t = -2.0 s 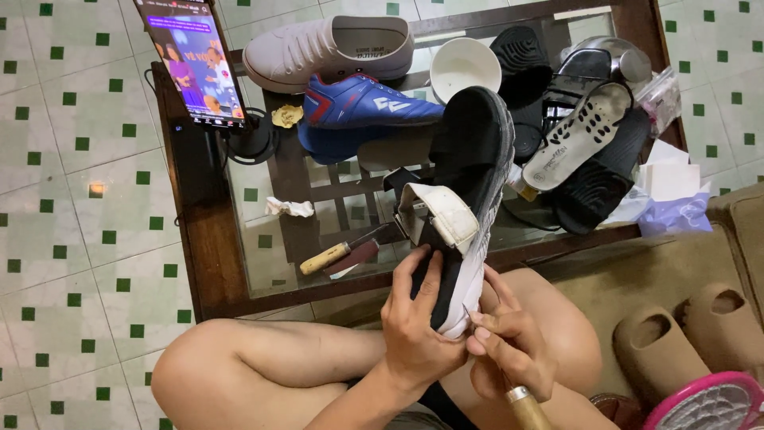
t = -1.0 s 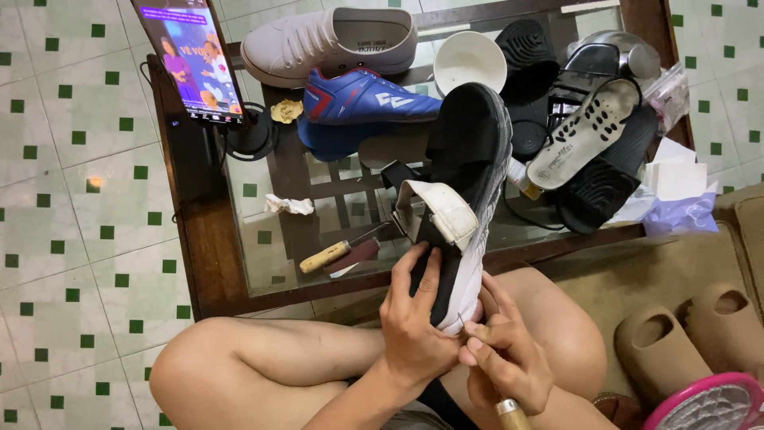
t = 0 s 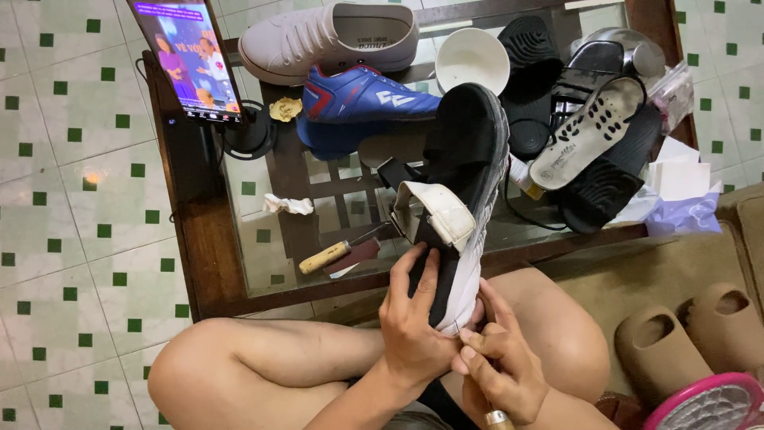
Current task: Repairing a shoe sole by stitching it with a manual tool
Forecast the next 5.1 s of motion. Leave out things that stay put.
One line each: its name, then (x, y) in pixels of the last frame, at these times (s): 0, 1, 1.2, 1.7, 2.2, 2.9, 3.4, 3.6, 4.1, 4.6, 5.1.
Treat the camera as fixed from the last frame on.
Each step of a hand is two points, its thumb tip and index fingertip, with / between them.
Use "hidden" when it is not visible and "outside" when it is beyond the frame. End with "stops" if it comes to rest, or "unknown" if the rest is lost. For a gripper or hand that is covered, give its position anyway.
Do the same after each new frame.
black and white strap sandal: (461, 207) (497, 227) (525, 248) (435, 282) (457, 333) (464, 346) (490, 374) (492, 380) (501, 389) (500, 381) (503, 382)
large wooden-handled stitching awl: (499, 422) (643, 375) (698, 361) (582, 262) (606, 353) (602, 332) (665, 401) (648, 397) (665, 401) (636, 389) (632, 389)
left hand: (475, 298)/(436, 251) (484, 315)/(463, 258) (466, 337)/(459, 281) (368, 269)/(383, 224) (424, 253)/(460, 241) (439, 242)/(476, 242) (488, 286)/(526, 285) (489, 293)/(527, 289) (509, 303)/(537, 303) stops
right hand: (472, 353)/(466, 342) (557, 327)/(557, 323) (607, 313)/(618, 307) (532, 296)/(531, 313) (523, 315)/(521, 305) (514, 305)/(511, 306) (566, 342)/(568, 344) (548, 348)/(548, 345) (569, 349)/(578, 348) (555, 333)/(563, 341) (554, 329)/(557, 338)

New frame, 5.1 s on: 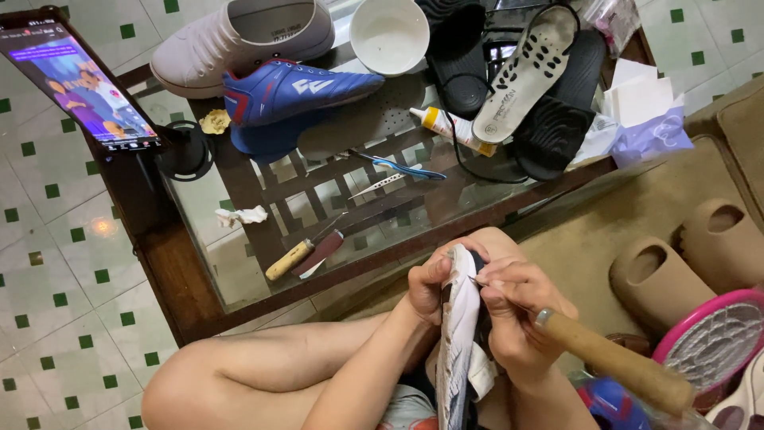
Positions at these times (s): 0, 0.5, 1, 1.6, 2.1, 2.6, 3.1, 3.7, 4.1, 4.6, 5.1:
large wooden-handled stitching awl: (569, 333) (542, 362) (592, 268) (583, 282) (584, 278) (598, 271) (584, 283) (587, 280) (596, 277) (588, 273) (590, 268)
left hand: (450, 264)/(483, 259) (452, 265)/(486, 260) (452, 267)/(484, 260) (453, 273)/(487, 264) (453, 271)/(486, 264) (457, 271)/(485, 260) (454, 269)/(483, 261) (453, 272)/(481, 263) (456, 276)/(490, 265) (453, 269)/(498, 255) (456, 268)/(487, 259)
right hand: (487, 287)/(493, 296) (473, 310)/(475, 317) (505, 285)/(509, 278) (488, 293)/(503, 295) (489, 285)/(503, 291) (507, 272)/(519, 276) (494, 298)/(505, 294) (494, 283)/(511, 286) (504, 275)/(511, 279) (495, 273)/(507, 274) (491, 272)/(518, 270)

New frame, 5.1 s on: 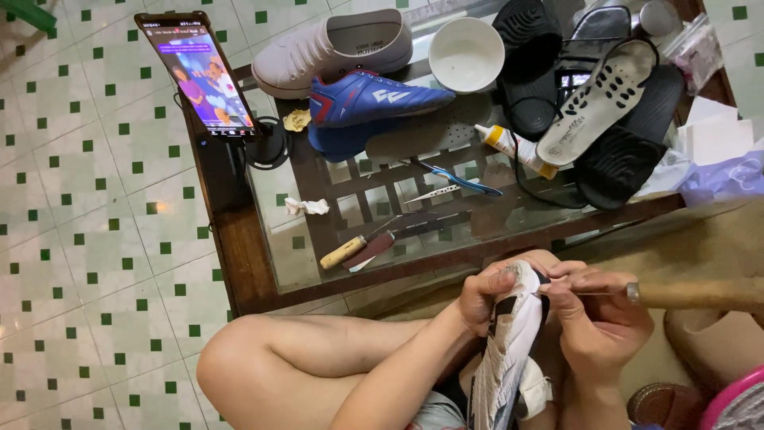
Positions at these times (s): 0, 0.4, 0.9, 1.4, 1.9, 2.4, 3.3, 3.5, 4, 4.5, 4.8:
large wooden-handled stitching awl: (657, 294) (658, 313) (670, 317) (682, 320) (695, 324) (651, 325) (642, 332) (648, 332) (648, 340) (650, 342) (642, 343)
right hand: (550, 286)/(578, 288) (558, 297)/(581, 298) (539, 363)/(541, 377) (500, 427)/(477, 405) (589, 308)/(605, 305) (550, 318)/(566, 316) (545, 319)/(561, 321) (548, 312)/(567, 315) (549, 315)/(567, 319) (550, 316)/(567, 319) (546, 328)/(561, 330)

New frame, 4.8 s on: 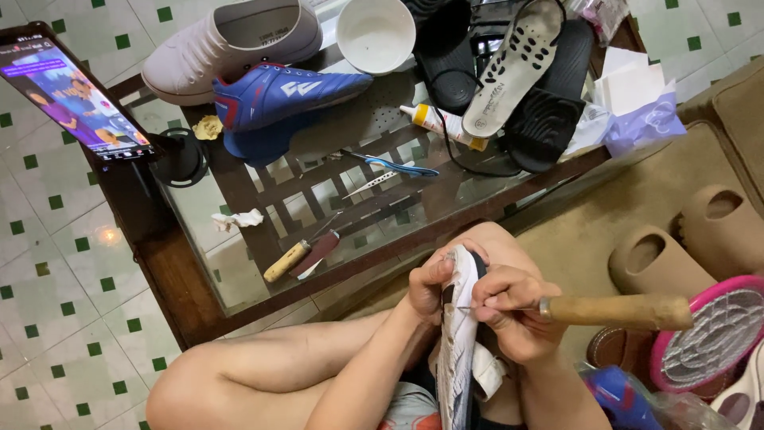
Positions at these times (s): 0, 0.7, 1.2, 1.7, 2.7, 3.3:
large wooden-handled stitching awl: (569, 309) (573, 301) (580, 300) (569, 307) (563, 309) (579, 295)
right hand: (480, 311)/(496, 309) (485, 298)/(500, 296) (490, 306)/(503, 301) (480, 307)/(495, 307) (476, 306)/(491, 306) (491, 277)/(509, 280)

